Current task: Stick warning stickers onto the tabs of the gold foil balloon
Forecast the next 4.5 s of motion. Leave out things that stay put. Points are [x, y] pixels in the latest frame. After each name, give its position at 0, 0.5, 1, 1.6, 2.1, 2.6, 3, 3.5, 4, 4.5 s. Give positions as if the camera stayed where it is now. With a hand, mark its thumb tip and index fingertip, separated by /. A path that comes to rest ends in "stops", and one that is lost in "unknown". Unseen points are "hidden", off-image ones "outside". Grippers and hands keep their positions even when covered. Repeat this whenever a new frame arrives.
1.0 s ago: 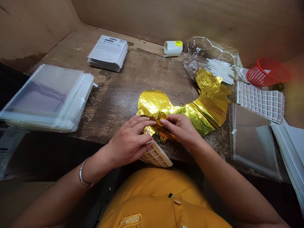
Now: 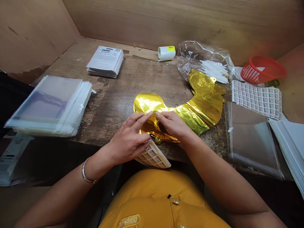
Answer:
gold foil balloon: [192, 115] [193, 116] [190, 116] [185, 118] stops
sheet of CE warning stickers: [152, 156] [152, 159] [152, 158] [151, 155] [153, 159] [151, 158] [151, 158] [147, 160] [147, 162] [148, 167]
left hand: [149, 141]/[146, 141] [150, 144]/[149, 144] [151, 143]/[147, 144] [148, 141]/[149, 143] [149, 144]/[147, 144] [148, 146]/[148, 147] [149, 146]/[150, 147] [149, 146]/[146, 148] [150, 150]/[149, 147] [149, 150]/[149, 147]
right hand: [154, 112]/[162, 124] [158, 108]/[164, 119] [157, 135]/[154, 126] [225, 90]/[222, 90] [158, 146]/[160, 151] [149, 143]/[149, 145] [149, 142]/[150, 146] [149, 146]/[148, 141] [149, 148]/[147, 147] [150, 151]/[146, 149]

